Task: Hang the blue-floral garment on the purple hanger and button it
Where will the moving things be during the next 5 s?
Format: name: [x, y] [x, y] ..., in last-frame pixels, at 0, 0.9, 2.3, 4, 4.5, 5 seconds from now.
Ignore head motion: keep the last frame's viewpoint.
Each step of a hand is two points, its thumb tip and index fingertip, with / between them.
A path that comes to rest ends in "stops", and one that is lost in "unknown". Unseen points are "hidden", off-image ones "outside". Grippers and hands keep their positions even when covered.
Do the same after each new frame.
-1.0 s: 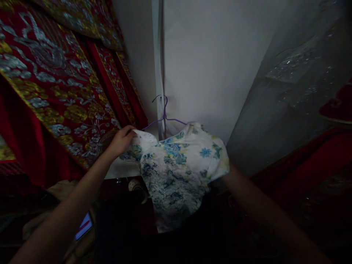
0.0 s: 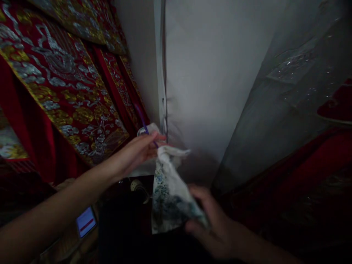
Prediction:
white blue-floral garment: [172, 197] [160, 168] [162, 171] [183, 168] [187, 166] [154, 166]
purple wire hanger: [157, 147] [149, 121] [164, 133] stops
left hand: [160, 132]/[167, 143] [155, 159]/[157, 147] [176, 198]/[168, 187] [172, 148]/[164, 141] [158, 128]/[159, 126] [143, 132]/[142, 131]
right hand: [187, 221]/[180, 197] [189, 115]/[188, 119] [174, 199]/[173, 199] [255, 144]/[247, 152] [230, 132]/[237, 126] [185, 153]/[190, 155]

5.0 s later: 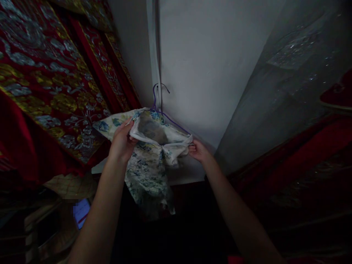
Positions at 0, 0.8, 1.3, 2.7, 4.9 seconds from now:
white blue-floral garment: [150, 158] [129, 191] [158, 189] [171, 168] [169, 161]
purple wire hanger: [162, 121] [162, 121] [162, 121] [174, 124] [160, 121]
left hand: [137, 122]/[136, 121] [111, 173]/[116, 171] [141, 182]/[148, 167] [141, 160]/[140, 163] [132, 115]/[132, 124]
right hand: [181, 144]/[186, 145] [149, 167]/[149, 174] unknown

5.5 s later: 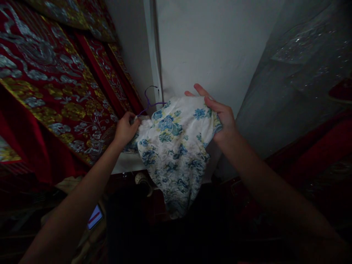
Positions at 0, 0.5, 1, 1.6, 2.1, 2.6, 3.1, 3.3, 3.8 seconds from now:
white blue-floral garment: [176, 150] [129, 203] [154, 173] [165, 167] [156, 166] [168, 159] [170, 161] [169, 161] [167, 156]
purple wire hanger: [154, 114] [106, 160] [169, 136] [166, 126] stops
left hand: [138, 120]/[137, 120] [137, 123]/[142, 123] [142, 149]/[146, 151] [144, 184]/[145, 181] [151, 193]/[151, 186] [172, 190]/[166, 178] [180, 184]/[180, 185] [180, 186]/[180, 189] [176, 188]/[175, 190]
right hand: [201, 101]/[193, 88] [177, 162]/[172, 141] [192, 150]/[195, 128] [198, 158]/[200, 147] [170, 162]/[172, 170] [175, 177]/[172, 186] [181, 179]/[182, 190] [182, 171]/[180, 181] [176, 131]/[173, 137]

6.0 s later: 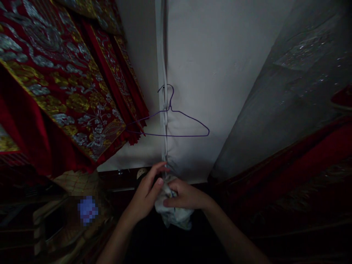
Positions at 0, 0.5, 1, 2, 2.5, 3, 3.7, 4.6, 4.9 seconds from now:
white blue-floral garment: [173, 208] [164, 174] [166, 172] [181, 158] [178, 158] [182, 157] [163, 175] [170, 158] [169, 156]
purple wire hanger: [169, 122] [169, 122] [181, 124] [170, 121] [172, 120] [175, 109] [153, 130] [166, 124] [166, 124]
left hand: [163, 182]/[170, 173] [154, 181]/[154, 181] [144, 156]/[141, 156] [146, 123]/[146, 121] [138, 134]/[138, 130] [154, 117]/[158, 102] [128, 126]/[126, 115] [177, 182]/[181, 184] [182, 187]/[188, 182]
right hand: [165, 203]/[166, 203] [174, 137]/[170, 130] [187, 142]/[188, 142] unknown

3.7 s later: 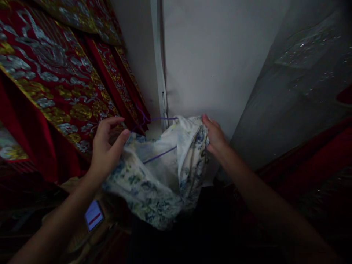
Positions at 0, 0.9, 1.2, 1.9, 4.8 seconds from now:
white blue-floral garment: [165, 180] [172, 162] [171, 160] [177, 157] [178, 196]
purple wire hanger: [153, 136] [165, 129] stops
left hand: [128, 132]/[127, 122] [180, 186]/[185, 189] [185, 192]/[191, 186] [166, 132]/[161, 129] [162, 174]/[167, 170]
right hand: [202, 113]/[198, 122] [208, 181]/[209, 179] [178, 195]/[179, 191] [174, 184]/[178, 186] [179, 176]/[181, 182]

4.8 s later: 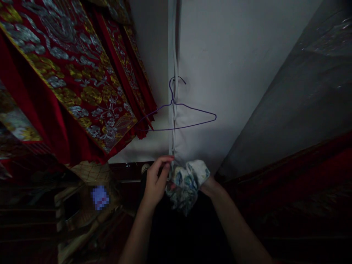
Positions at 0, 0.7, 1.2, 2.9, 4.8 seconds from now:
white blue-floral garment: [185, 185] [179, 161] [179, 163] [182, 154] [174, 155]
purple wire hanger: [174, 116] [174, 116] [187, 118] [177, 113] [176, 116]
left hand: [171, 162]/[175, 159] [151, 170]/[153, 170] [143, 156]/[144, 156] [144, 114]/[145, 114] unknown
right hand: [187, 165]/[188, 172] [197, 137]/[198, 132] [203, 140]/[197, 135] [223, 124]/[215, 124] [206, 135]/[206, 106]

